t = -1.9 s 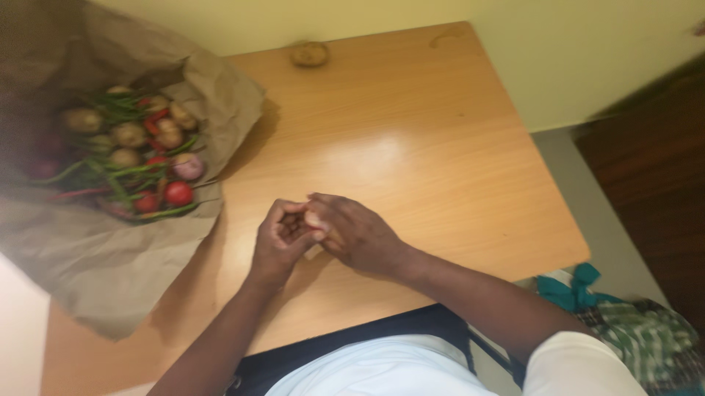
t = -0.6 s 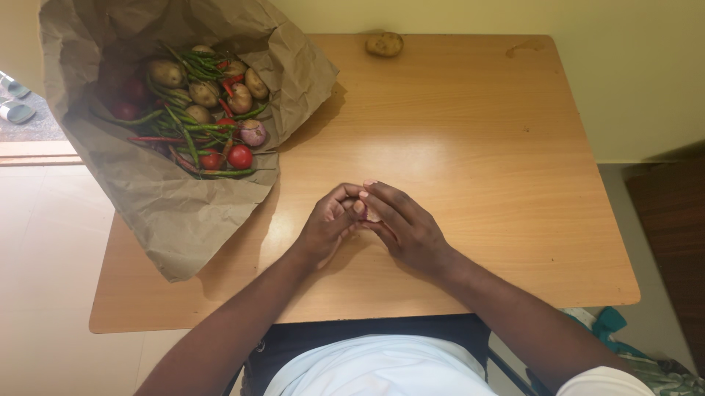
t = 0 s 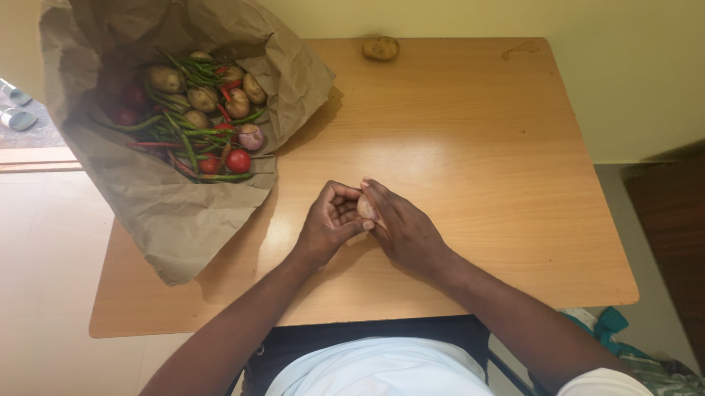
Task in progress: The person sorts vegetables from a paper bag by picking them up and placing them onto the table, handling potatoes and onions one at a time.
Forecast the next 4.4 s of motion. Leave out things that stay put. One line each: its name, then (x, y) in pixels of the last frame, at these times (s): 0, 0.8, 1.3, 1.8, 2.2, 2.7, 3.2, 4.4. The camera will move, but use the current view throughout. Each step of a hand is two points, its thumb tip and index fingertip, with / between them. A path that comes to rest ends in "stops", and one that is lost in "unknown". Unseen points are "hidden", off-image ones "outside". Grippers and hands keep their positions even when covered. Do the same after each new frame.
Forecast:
small purple onion with patchy pale skin: (368, 208) (369, 212) (364, 207) (364, 206) (362, 209) (415, 167) (452, 79) (447, 91)
left hand: (370, 222)/(358, 198) (371, 223)/(360, 199) (367, 224)/(354, 193) (360, 210)/(359, 191) (365, 212)/(360, 200) (339, 205)/(325, 175) (313, 190)/(273, 163) (315, 195)/(300, 176)
right hand: (364, 224)/(367, 184) (367, 228)/(360, 197) (364, 225)/(365, 186) (364, 223)/(364, 193) (365, 228)/(360, 195) (407, 178)/(418, 150) (441, 91)/(455, 63) (434, 103)/(452, 73)

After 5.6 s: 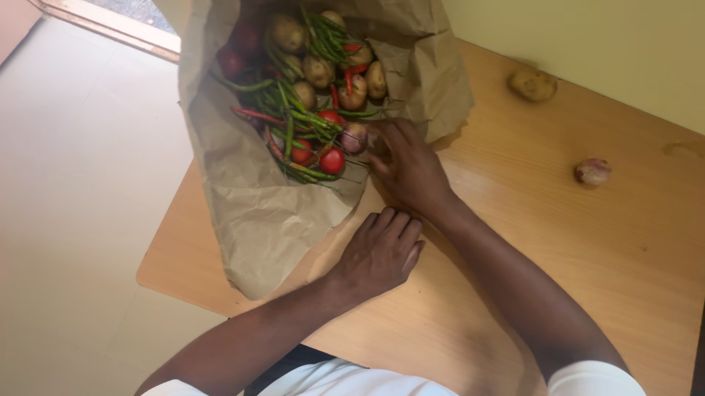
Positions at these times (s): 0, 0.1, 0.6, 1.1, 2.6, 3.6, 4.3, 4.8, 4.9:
small pink onion: (354, 137) (353, 138) (434, 191) (464, 259) (459, 270) (460, 256) stops
left hand: (419, 247)/(412, 232) (416, 241)/(411, 228) (410, 213)/(423, 209) (398, 222)/(407, 197) (467, 270)/(467, 260) (467, 265)/(467, 253) (465, 279)/(458, 257) (464, 284)/(460, 253) (463, 273)/(458, 250)
right hand: (369, 160)/(372, 128) (357, 159)/(357, 122) (433, 212)/(442, 174) (463, 282)/(473, 257) (455, 287)/(474, 260) (456, 282)/(487, 259) (459, 284)/(475, 260) (454, 287)/(484, 245) (458, 283)/(489, 253)

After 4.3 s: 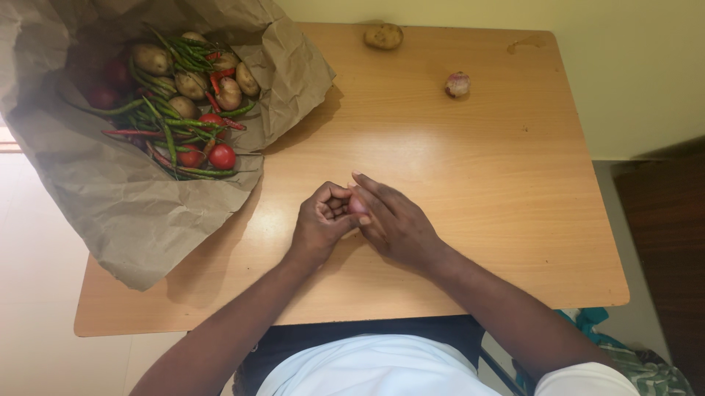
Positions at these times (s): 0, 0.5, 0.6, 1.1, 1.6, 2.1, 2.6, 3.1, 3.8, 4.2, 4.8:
right hand: (360, 220)/(357, 191) (360, 226)/(363, 176) (358, 220)/(362, 178) (357, 228)/(350, 194) (357, 216)/(354, 189) (357, 215)/(356, 185) (357, 222)/(358, 192) (357, 226)/(355, 186) (360, 221)/(368, 174) (361, 216)/(362, 183) (360, 217)/(364, 185)

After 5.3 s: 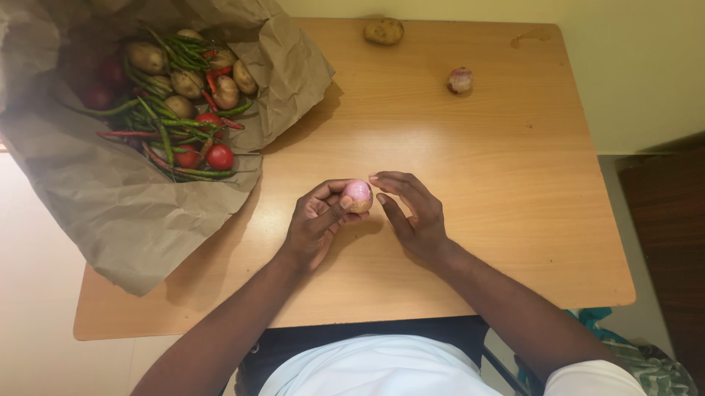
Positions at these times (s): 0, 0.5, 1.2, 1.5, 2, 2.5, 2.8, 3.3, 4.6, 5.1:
left hand: (348, 199)/(359, 186) (348, 199)/(358, 190) (351, 202)/(360, 192) (345, 199)/(355, 189) (350, 203)/(359, 191) (346, 200)/(347, 183) (361, 214)/(354, 190) (368, 222)/(360, 197) (352, 205)/(353, 199) (357, 206)/(361, 187)
right hand: (382, 195)/(375, 180) (380, 200)/(377, 191) (378, 203)/(380, 192) (389, 199)/(385, 196) (379, 202)/(381, 193) (377, 204)/(378, 191) (356, 224)/(356, 181) (361, 226)/(358, 183) (359, 217)/(354, 189) (362, 215)/(369, 180)

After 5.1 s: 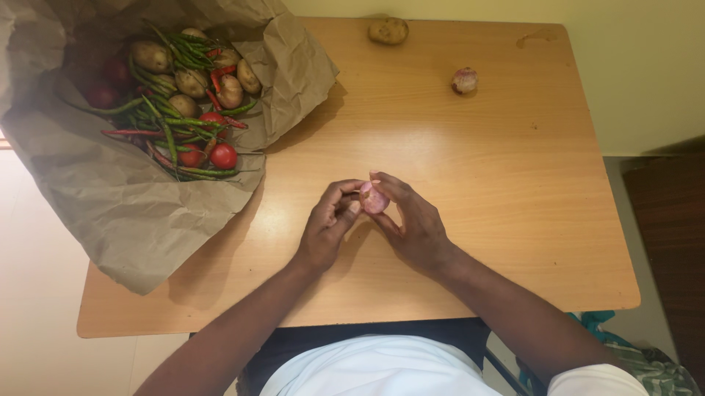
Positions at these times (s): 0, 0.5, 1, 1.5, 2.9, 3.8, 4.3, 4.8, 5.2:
small pink onion: (373, 198) (370, 207) (370, 207) (365, 208) (358, 206) (363, 204) (363, 201) (365, 199) (367, 205)
left hand: (362, 205)/(366, 186) (373, 219)/(363, 193) (374, 214)/(369, 195) (372, 218)/(364, 197) (371, 220)/(360, 192) (369, 215)/(362, 192) (367, 212)/(360, 192) (369, 217)/(358, 194) (371, 218)/(362, 196)
right hand: (367, 214)/(375, 179) (364, 219)/(362, 186) (365, 220)/(361, 189) (363, 226)/(358, 188) (363, 222)/(354, 197) (364, 218)/(363, 185) (363, 218)/(362, 184) (367, 222)/(359, 189) (366, 219)/(355, 194)

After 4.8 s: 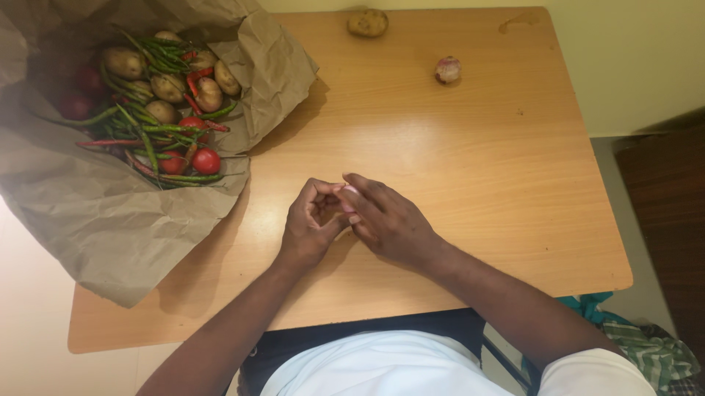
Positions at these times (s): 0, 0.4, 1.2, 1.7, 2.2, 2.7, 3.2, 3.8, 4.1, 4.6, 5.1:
left hand: (356, 217)/(343, 194) (357, 218)/(348, 195) (356, 222)/(346, 190) (349, 215)/(346, 186) (354, 217)/(342, 189) (354, 215)/(345, 190) (352, 218)/(341, 185) (351, 215)/(350, 193) (359, 223)/(339, 188) (333, 199)/(341, 189) (355, 217)/(341, 195)
right hand: (353, 222)/(343, 189) (352, 219)/(339, 195) (350, 224)/(350, 178) (350, 222)/(349, 174) (348, 223)/(345, 181) (352, 223)/(351, 177) (349, 221)/(352, 176) (347, 226)/(340, 189) (349, 226)/(342, 186) (352, 219)/(350, 181) (354, 220)/(350, 187)

